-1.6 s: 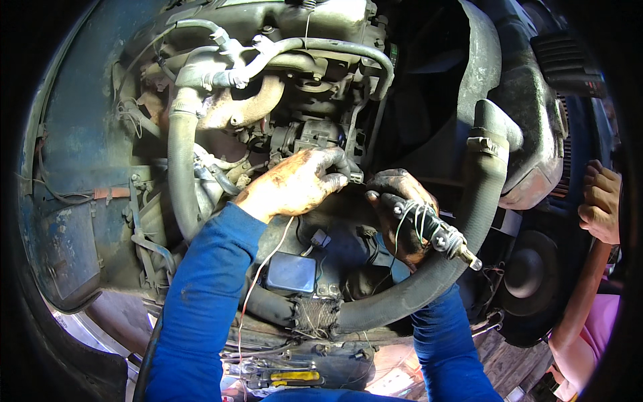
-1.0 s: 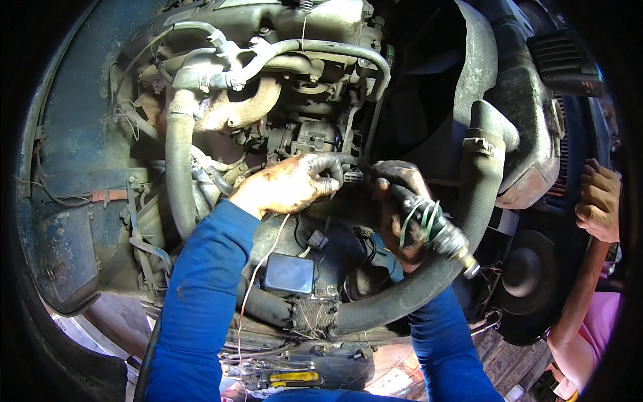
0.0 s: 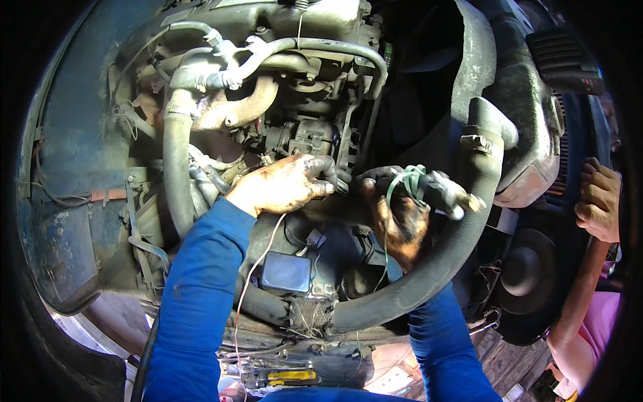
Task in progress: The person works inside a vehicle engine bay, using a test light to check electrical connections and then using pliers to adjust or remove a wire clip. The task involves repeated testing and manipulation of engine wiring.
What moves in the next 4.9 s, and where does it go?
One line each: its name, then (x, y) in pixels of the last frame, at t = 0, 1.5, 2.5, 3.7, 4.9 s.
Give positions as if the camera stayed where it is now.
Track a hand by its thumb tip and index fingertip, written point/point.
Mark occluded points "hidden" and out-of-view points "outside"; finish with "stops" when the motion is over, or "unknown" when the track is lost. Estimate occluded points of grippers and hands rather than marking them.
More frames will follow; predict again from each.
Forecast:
test light wrapped in green wire: (420, 187) (384, 218) (407, 217) hidden hidden
thin red lead wire: (247, 275) (254, 286) (255, 289) (258, 283) (228, 275)
left hand: (335, 192)/(326, 185) (345, 183)/(340, 178) (343, 179)/(340, 175) (328, 168)/(323, 166) (284, 146)/(283, 147)
right hand: (368, 194)/(366, 181) (349, 204)/(355, 191) (350, 199)/(357, 190) unknown

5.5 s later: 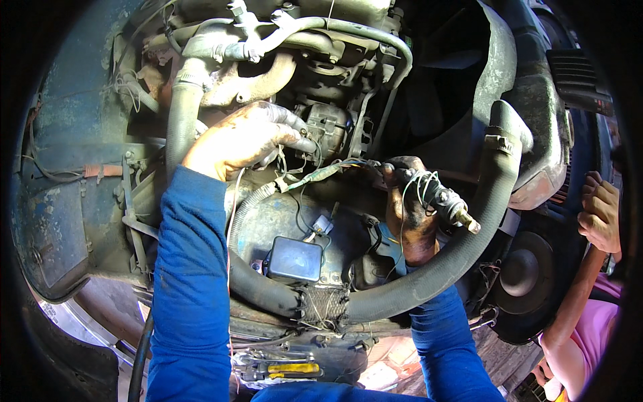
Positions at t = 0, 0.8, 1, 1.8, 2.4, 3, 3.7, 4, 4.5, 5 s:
thin red lead wire: (228, 261) (229, 261) (228, 261) (228, 262) (229, 263) (230, 261) (230, 267) (230, 266) (230, 267) (230, 326)
left hand: (291, 136)/(303, 135) (301, 144)/(301, 138) (299, 143)/(300, 139) (292, 144)/(294, 137) (291, 145)/(294, 136) (295, 144)/(295, 140) (302, 152)/(298, 154) (301, 149)/(296, 150) (298, 147)/(289, 150) (293, 156)/(282, 146)

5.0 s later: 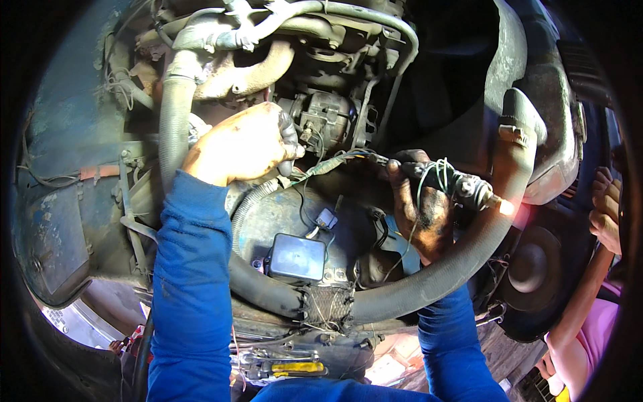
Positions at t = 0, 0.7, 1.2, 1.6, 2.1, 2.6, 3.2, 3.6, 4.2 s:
test light wrapped in green wire: (449, 182) (446, 191) (443, 191) (467, 204) (472, 195) (471, 192) (443, 201) (430, 201) (422, 200)
thin red lead wire: (232, 327) (238, 322) (235, 326) (239, 324) (242, 326) (240, 329) (233, 326) (233, 328) (232, 286)
left hand: (293, 148)/(281, 138) (284, 156)/(273, 147) (266, 157)/(274, 157) (280, 157)/(265, 148) (283, 150)/(277, 148) (281, 153)/(273, 149) (278, 149)/(276, 145) (275, 147)/(273, 138) (299, 122)/(293, 116)
right hand: (404, 163)/(401, 168) (401, 160)/(398, 164) (403, 159)/(398, 163) (408, 157)/(402, 160) (400, 159)/(401, 160) (403, 159)/(401, 160) (389, 171)/(390, 169) (385, 178)/(388, 173) (395, 182)/(385, 168)

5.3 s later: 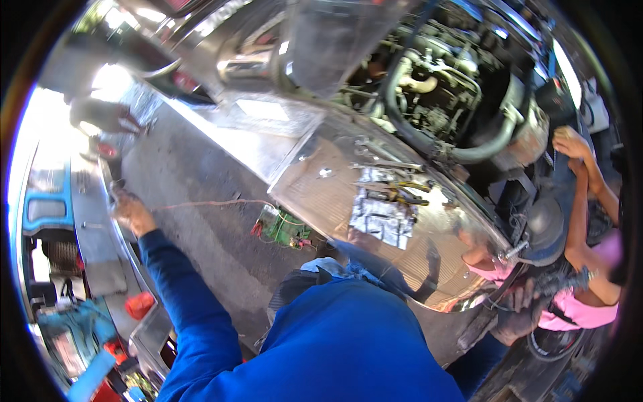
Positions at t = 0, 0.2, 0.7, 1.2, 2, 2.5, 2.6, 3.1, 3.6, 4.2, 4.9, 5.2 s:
test light wrapped in green wire: (537, 291) (533, 298) (401, 298) (393, 232) (396, 183) stops
thin red lead wire: (209, 203) (222, 213) (222, 200) (233, 224) hidden hidden hidden hidden hidden hidden hidden hidden
wiring harness with plug connector: hidden hidden hidden hidden (446, 140) (449, 126) (441, 127) (427, 141) (434, 135) (436, 129) (442, 123) (443, 122)
left hand: (126, 192)/(120, 187) (163, 224)/(159, 217) (182, 195)/(188, 194) (316, 272)/(324, 261) (386, 162)/(386, 147) (410, 132)/(404, 136) (407, 134)/(403, 137) (416, 140)/(413, 140) (417, 141)/(414, 141) (422, 135)/(421, 132) (430, 135)/(426, 132) (427, 134)/(427, 132)
right hand: (544, 292)/(538, 281) (541, 310)/(529, 299) (413, 325)/(397, 296) (396, 260)/(407, 248) (480, 190)/(490, 185) (437, 139)/(439, 139) (429, 139)/(433, 141) (424, 155)/(420, 154) (430, 141)/(431, 141) (431, 134)/(434, 134) (435, 134)/(434, 131) (439, 130)/(442, 130)

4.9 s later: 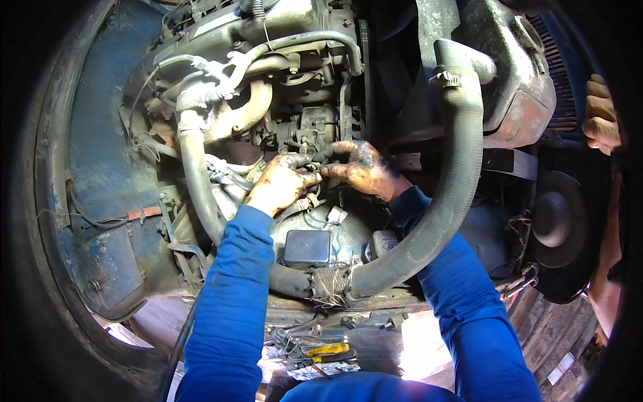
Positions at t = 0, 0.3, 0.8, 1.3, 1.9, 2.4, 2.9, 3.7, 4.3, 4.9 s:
test light wrapped in green wire: (300, 356) (300, 356) (300, 356) (300, 356) (300, 356) (300, 356) (300, 356) (300, 356) (300, 356) (356, 285)
wiring harness with plug connector: (320, 161) (320, 165) (320, 160) (318, 160) (312, 162) (309, 164) (312, 163) (311, 160) (300, 176) (298, 165)
left hand: (320, 178)/(313, 166) (314, 180)/(315, 169) (311, 168)/(306, 160) (313, 173)/(307, 159) (315, 168)/(309, 163) (317, 170)/(308, 174) (319, 163)/(312, 165) (310, 138)/(312, 131) (303, 146)/(302, 136) (301, 144)/(306, 140)
right hand: (326, 171)/(323, 158) (326, 167)/(334, 148) (336, 160)/(334, 154) (338, 161)/(335, 151) (357, 143)/(358, 132) (341, 159)/(346, 150) (344, 155)/(347, 148) (428, 301)/(439, 299) (326, 371)/(310, 362) (355, 237)/(335, 247)

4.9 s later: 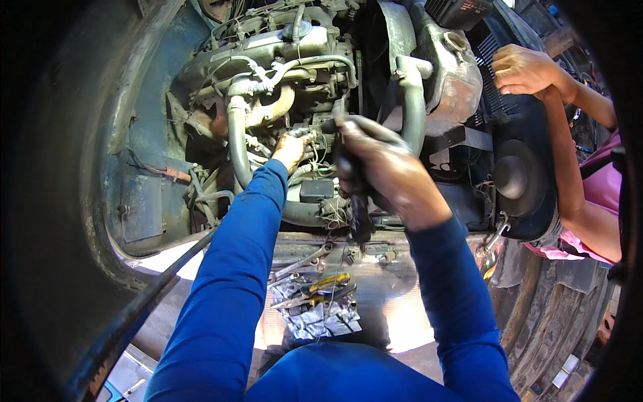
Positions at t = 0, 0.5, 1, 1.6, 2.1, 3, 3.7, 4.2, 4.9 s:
test light wrapped in green wire: (354, 186) (332, 154) (349, 136) (356, 137) (356, 141) (356, 142) stops
left hand: (311, 136)/(315, 135) (305, 138)/(306, 138) (298, 156)/(300, 154) (307, 139)/(308, 140) (307, 138)/(310, 138) (308, 139)/(312, 138) (306, 142)/(312, 142) stops
right hand: (351, 128)/(341, 145) (286, 120)/(293, 120) (316, 135)/(315, 131) (324, 129)/(323, 126) (331, 137)/(327, 132) (332, 138)/(332, 138) (326, 140)/(325, 139) stops

